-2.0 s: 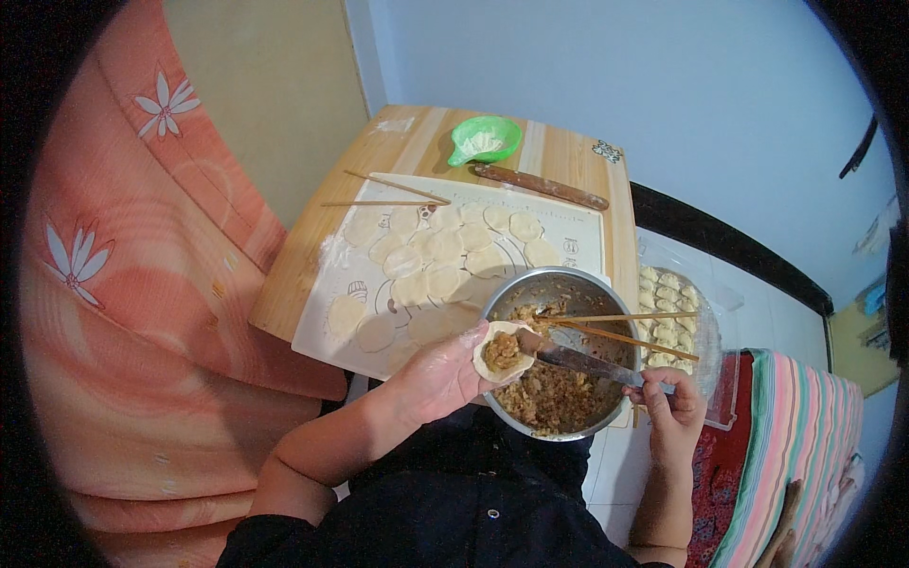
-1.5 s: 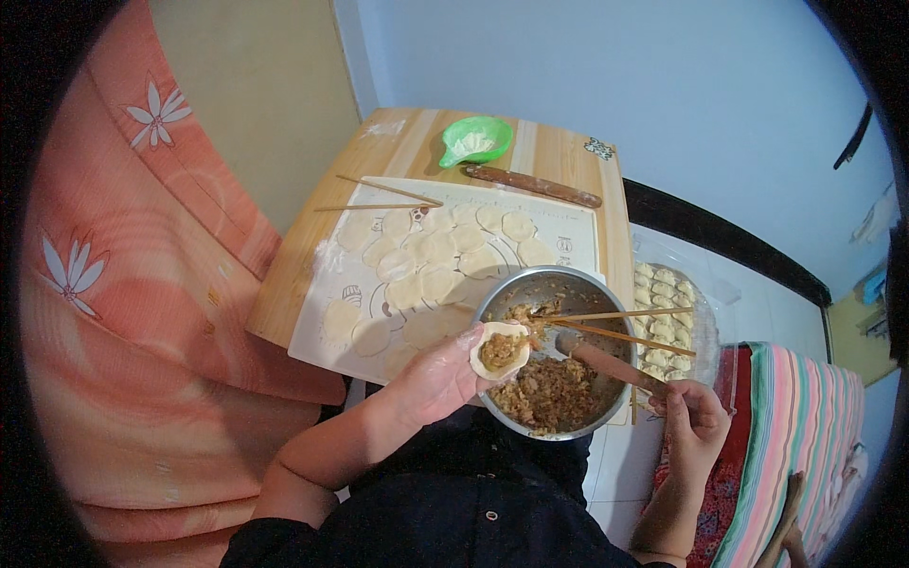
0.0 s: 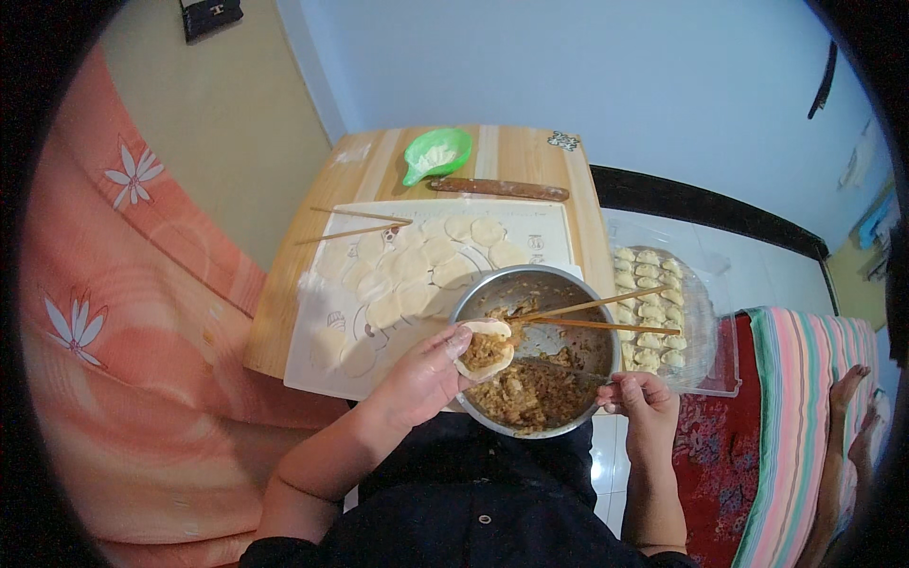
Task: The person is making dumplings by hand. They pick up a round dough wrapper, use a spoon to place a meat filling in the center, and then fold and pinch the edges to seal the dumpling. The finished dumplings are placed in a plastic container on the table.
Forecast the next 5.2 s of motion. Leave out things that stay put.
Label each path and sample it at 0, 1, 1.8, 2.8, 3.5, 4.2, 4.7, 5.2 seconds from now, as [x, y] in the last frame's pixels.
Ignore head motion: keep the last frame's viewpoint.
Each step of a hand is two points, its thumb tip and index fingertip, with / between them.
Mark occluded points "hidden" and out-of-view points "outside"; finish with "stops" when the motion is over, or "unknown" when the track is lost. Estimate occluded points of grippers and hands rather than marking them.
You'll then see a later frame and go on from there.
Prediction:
flat metal filling spatula: [575, 373] [594, 398] [589, 368] [591, 371] [601, 347] [597, 368] stops
dumpling wrapper with meat filling: [483, 349] [481, 350] [490, 363] [494, 366] [475, 355] [507, 385] [509, 382] [510, 391]
left hand: [465, 331]/[494, 326] [464, 330]/[493, 325] [477, 344]/[504, 339] [484, 345]/[510, 343] [456, 334]/[487, 330] [488, 364]/[524, 359] [503, 378]/[527, 364] [498, 374]/[524, 359]
right hand: [627, 378]/[615, 378] [666, 392]/[650, 396] [676, 366]/[658, 373] [672, 368]/[653, 375] [675, 371]/[658, 371] [542, 422]/[528, 408] [529, 425]/[518, 410] [522, 390]/[528, 383]

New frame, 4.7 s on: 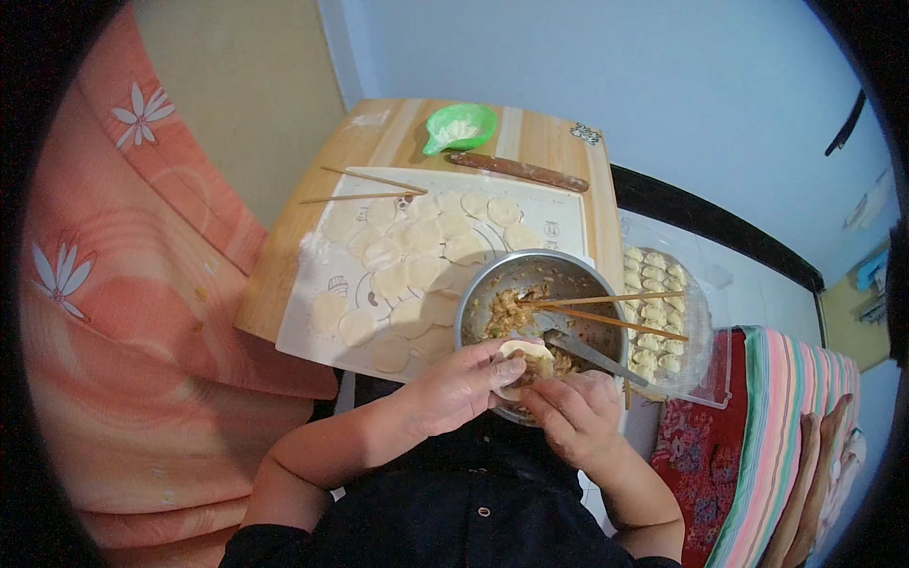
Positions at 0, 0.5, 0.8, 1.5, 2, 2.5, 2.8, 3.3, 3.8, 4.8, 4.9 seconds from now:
dumpling wrapper with meat filling: [524, 366] [525, 375] [520, 371] [518, 362] [521, 367] [521, 376] [518, 381] [520, 386] [523, 389] [537, 396] [536, 395]
left hand: [519, 361]/[542, 349] [515, 357]/[540, 344] [528, 391]/[538, 333] [516, 383]/[524, 333] [515, 389]/[523, 340] [516, 399]/[525, 354] [518, 403]/[529, 356] [521, 410]/[525, 373] [525, 415]/[533, 382] [528, 417]/[542, 392] [528, 415]/[540, 389]
right hand: [540, 413]/[532, 397] [540, 376]/[546, 369] [542, 370]/[548, 364] [551, 378]/[559, 359] [554, 380]/[557, 364] [554, 387]/[559, 370] [552, 391]/[559, 367] [551, 399]/[557, 372] [549, 395]/[559, 388] [556, 404]/[565, 391] [555, 404]/[568, 389]

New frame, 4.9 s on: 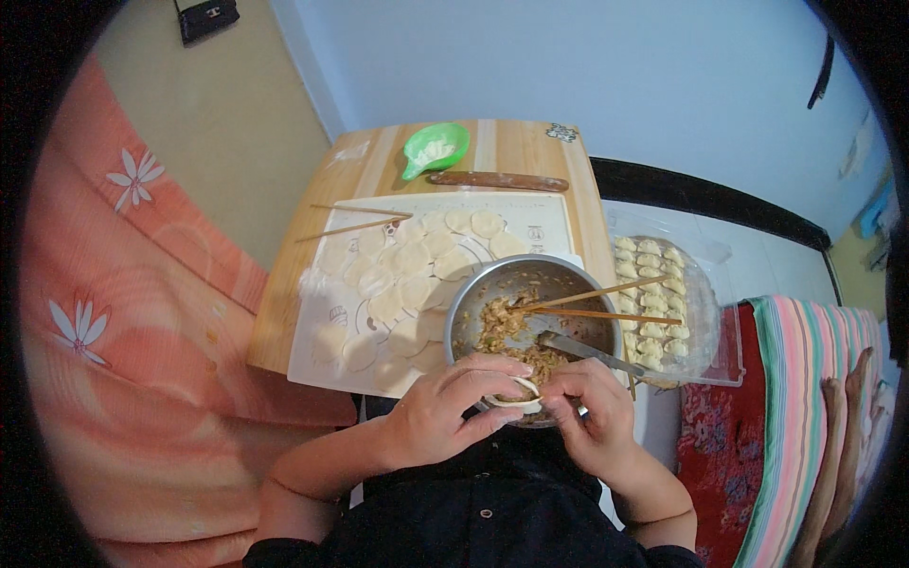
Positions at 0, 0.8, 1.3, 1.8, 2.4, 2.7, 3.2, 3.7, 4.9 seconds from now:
dumpling wrapper with meat filling: [518, 396] [534, 377] [524, 372] [522, 377] [520, 375] [521, 372] [518, 372] [518, 373] [503, 359]
left hand: [513, 416]/[519, 390] [531, 406]/[537, 341] [527, 396]/[535, 350] [525, 400]/[537, 355] [522, 394]/[535, 343] [522, 388]/[537, 347] [521, 388]/[534, 340] [522, 386]/[537, 347] [499, 345]/[511, 314]
right hand: [540, 403]/[549, 387] [552, 393]/[564, 377] [543, 395]/[546, 374] [542, 394]/[541, 374] [541, 387]/[533, 374] [543, 385]/[543, 371] [533, 387]/[525, 369] [539, 379]/[538, 357] [515, 338]/[509, 298]

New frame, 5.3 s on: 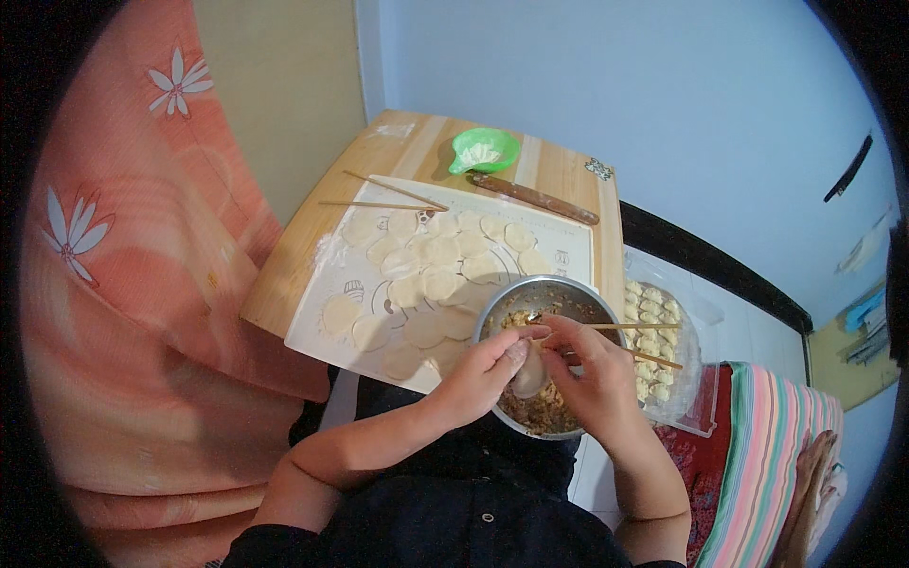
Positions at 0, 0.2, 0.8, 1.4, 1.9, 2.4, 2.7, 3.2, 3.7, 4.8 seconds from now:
dumpling wrapper with meat filling: [528, 369] [528, 373] [537, 364] [539, 362] [538, 363] [528, 360] [532, 361] [527, 360] [433, 330] [340, 267]
left hand: [524, 350]/[540, 335] [523, 354]/[539, 338] [529, 355]/[541, 332] [530, 365]/[539, 339] [532, 368]/[542, 336] [538, 369]/[545, 337] [537, 371]/[549, 342] [532, 361]/[545, 346] [444, 345]/[448, 308] [341, 282]/[343, 259]
right hand: [550, 354]/[550, 321] [550, 354]/[551, 324] [558, 360]/[560, 325] [552, 363]/[555, 329] [553, 362]/[562, 327] [556, 361]/[573, 325] [558, 363]/[575, 322] [555, 369]/[571, 331] [597, 372]/[600, 355] [584, 378]/[585, 369]

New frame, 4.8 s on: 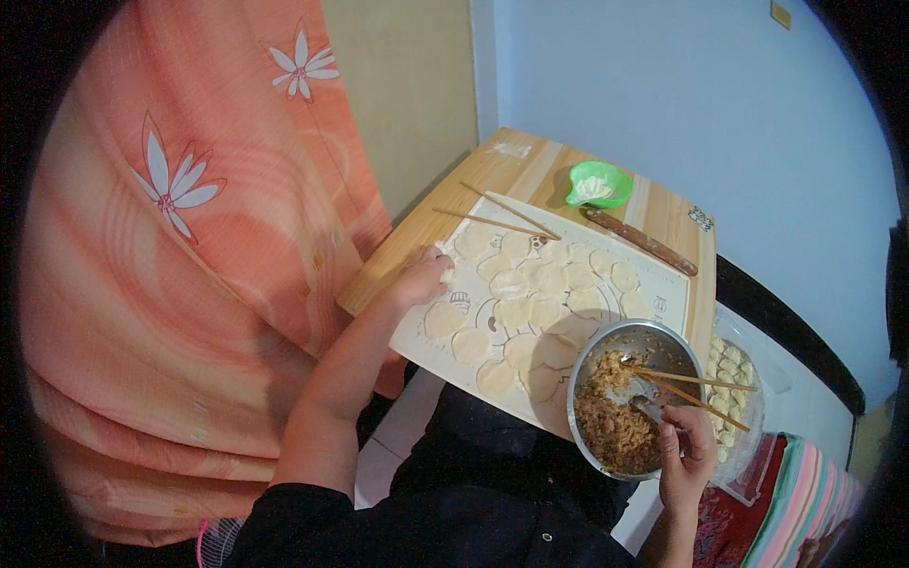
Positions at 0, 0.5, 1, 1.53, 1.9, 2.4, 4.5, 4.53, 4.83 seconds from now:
dumpling wrapper with meat filling: [446, 274] [481, 286] [690, 448] [737, 472] [717, 465] stops
left hand: [444, 289]/[450, 267] [481, 269]/[501, 272] [675, 439]/[686, 421] [617, 380]/[632, 343] [576, 369]/[578, 328] [561, 372]/[570, 330] [559, 374]/[558, 335] [559, 374]/[558, 335] [551, 364]/[551, 329]
right hand: [666, 425]/[669, 416] [633, 430]/[632, 408] [693, 444]/[644, 403] [714, 479]/[726, 460] [703, 467]/[705, 456] [710, 461]/[712, 452] [716, 464]/[719, 458] [719, 461]/[722, 456] [739, 401]/[740, 394]

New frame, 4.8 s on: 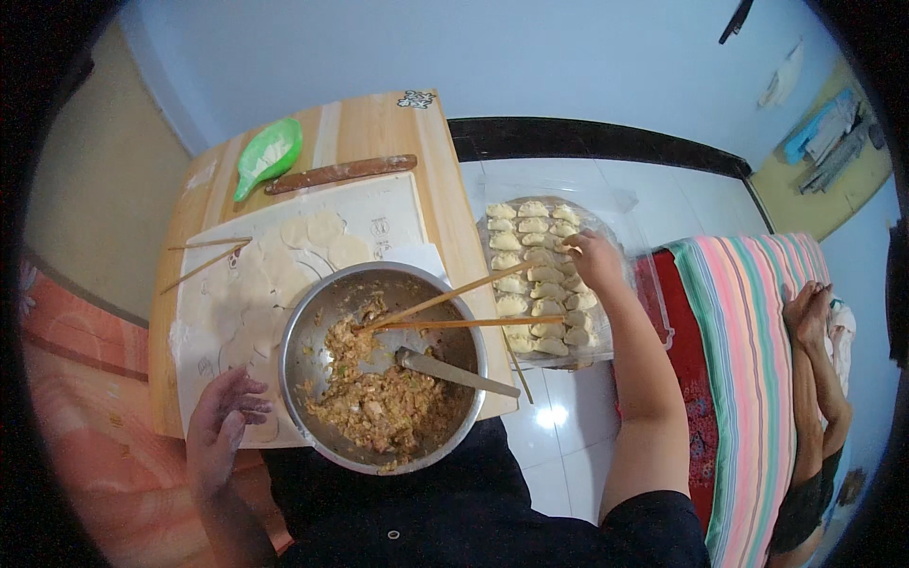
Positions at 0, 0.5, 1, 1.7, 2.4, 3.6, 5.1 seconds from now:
flat metal filling spatula: [454, 373] [454, 373] [454, 373] [454, 373] [454, 373] [454, 373] [475, 371]
round dough wrapper: [294, 241] [294, 241] [294, 241] [273, 260] [320, 359] [274, 378] [277, 400]
left hand: [240, 412]/[238, 366] [229, 404]/[229, 370] [254, 297]/[258, 276] [266, 257]/[271, 247] [297, 361]/[315, 339] [244, 383]/[262, 355] [258, 388]/[284, 370]
right hand: [573, 252]/[571, 243] [568, 245]/[569, 244] [576, 273]/[578, 259] [576, 397]/[575, 382] [342, 343]/[345, 349] [524, 420]/[521, 411] [519, 339]/[505, 353]

